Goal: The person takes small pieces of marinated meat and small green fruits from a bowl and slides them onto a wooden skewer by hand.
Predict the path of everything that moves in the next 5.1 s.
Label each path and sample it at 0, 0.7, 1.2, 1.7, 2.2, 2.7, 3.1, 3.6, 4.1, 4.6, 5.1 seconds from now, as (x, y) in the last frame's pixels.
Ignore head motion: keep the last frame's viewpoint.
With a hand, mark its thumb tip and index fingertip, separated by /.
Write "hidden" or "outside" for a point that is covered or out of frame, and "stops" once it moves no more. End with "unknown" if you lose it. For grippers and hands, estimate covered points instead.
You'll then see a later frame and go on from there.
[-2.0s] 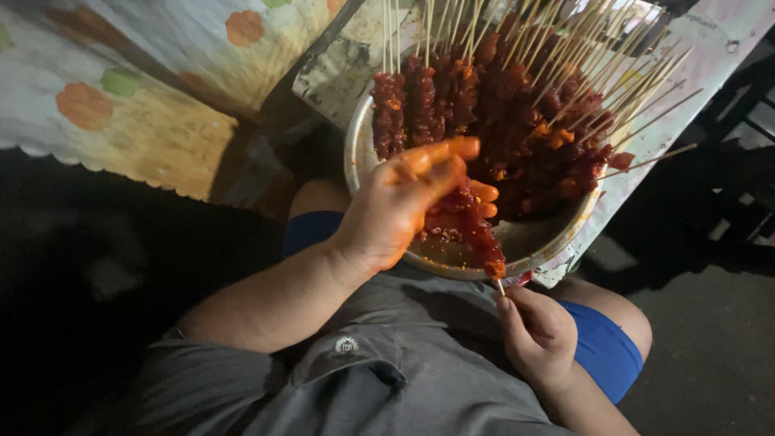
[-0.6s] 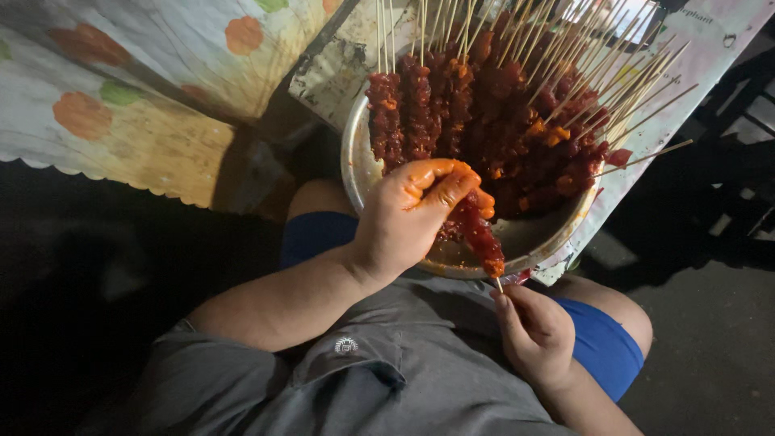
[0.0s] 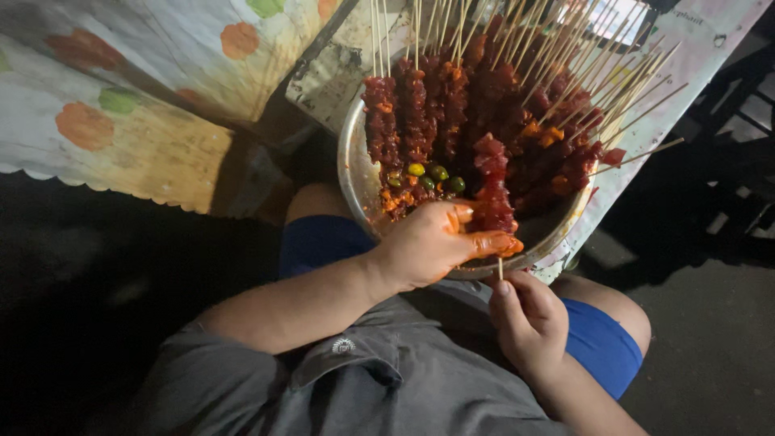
wooden skewer with marinated meat: (494, 203) (487, 198) (482, 205) (485, 205) (476, 218) (476, 220) (473, 219) (470, 227) (473, 229) (494, 222) (497, 220)
left hand: (502, 234)/(514, 220) (499, 243)/(508, 238) (487, 209)/(505, 215) (501, 237)/(514, 227) (480, 196)/(494, 199) (471, 190)/(491, 212) (477, 206)/(494, 218) (440, 162)/(467, 164) (463, 194)/(481, 187) (394, 252)/(400, 243) (407, 243)/(408, 239)
right hand: (502, 287)/(494, 282) (496, 287)/(492, 281) (497, 291)/(493, 286) (501, 293)/(496, 289) (497, 296)/(495, 291) (493, 298)/(494, 293) (493, 299)/(491, 295) (495, 301)/(495, 294) (498, 303)/(497, 297) (510, 298)/(506, 291) (510, 298)/(506, 291)

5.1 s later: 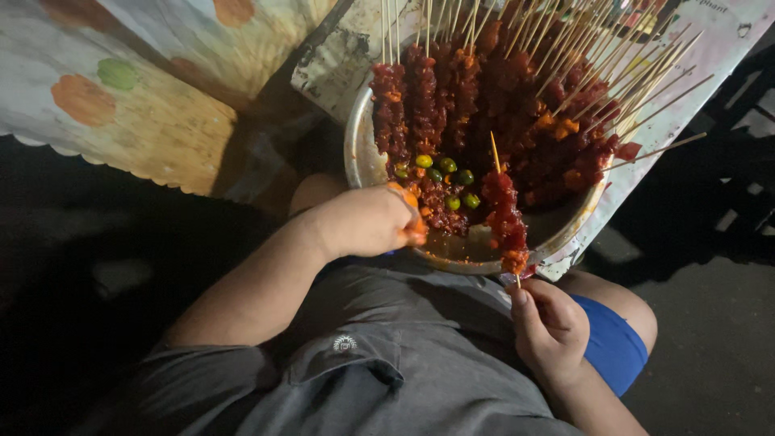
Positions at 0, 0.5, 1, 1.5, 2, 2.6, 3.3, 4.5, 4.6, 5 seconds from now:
wooden skewer with marinated meat: (506, 216) (468, 217) (469, 219) (473, 220) (475, 222) (479, 222) (495, 221) (488, 222) (494, 217) (488, 214)
small red marinated meat piece: hidden (432, 144) (437, 146) (443, 149) (446, 158) (457, 169) (476, 159) (466, 161) (476, 154) (470, 156)
left hand: (414, 238)/(415, 234) (419, 127)/(444, 140) (428, 131)/(453, 139) (438, 139)/(461, 140) (434, 150)/(464, 149) (446, 160)/(474, 160) (493, 211)/(509, 201) (478, 186)/(499, 198) (485, 204)/(504, 194) (503, 228)/(512, 226)
right hand: (518, 295)/(513, 288) (501, 300)/(502, 293) (500, 297)/(503, 289) (502, 298)/(502, 291) (502, 293)/(504, 286) (505, 293)/(506, 285) (512, 296)/(509, 290) stops

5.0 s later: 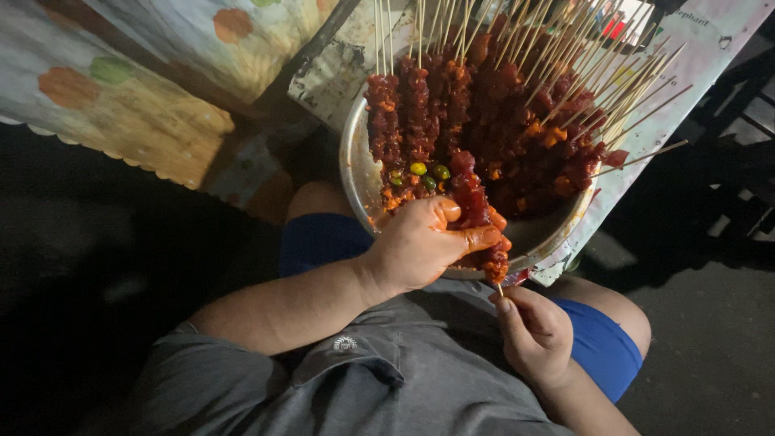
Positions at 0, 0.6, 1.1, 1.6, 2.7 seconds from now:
wooden skewer with marinated meat: (480, 218) (484, 216) (489, 209) (452, 129) (481, 120)
small red marinated meat piece: (461, 161) (469, 158) (472, 145) hidden hidden
left hand: (493, 231)/(502, 230) (504, 260)/(518, 222) (462, 211)/(471, 194) (448, 145)/(448, 135) (427, 195)/(422, 176)
right hand: (503, 302)/(500, 297) (506, 299)/(501, 294) (517, 299)/(503, 295) (533, 314)/(493, 292) (608, 142)/(617, 153)

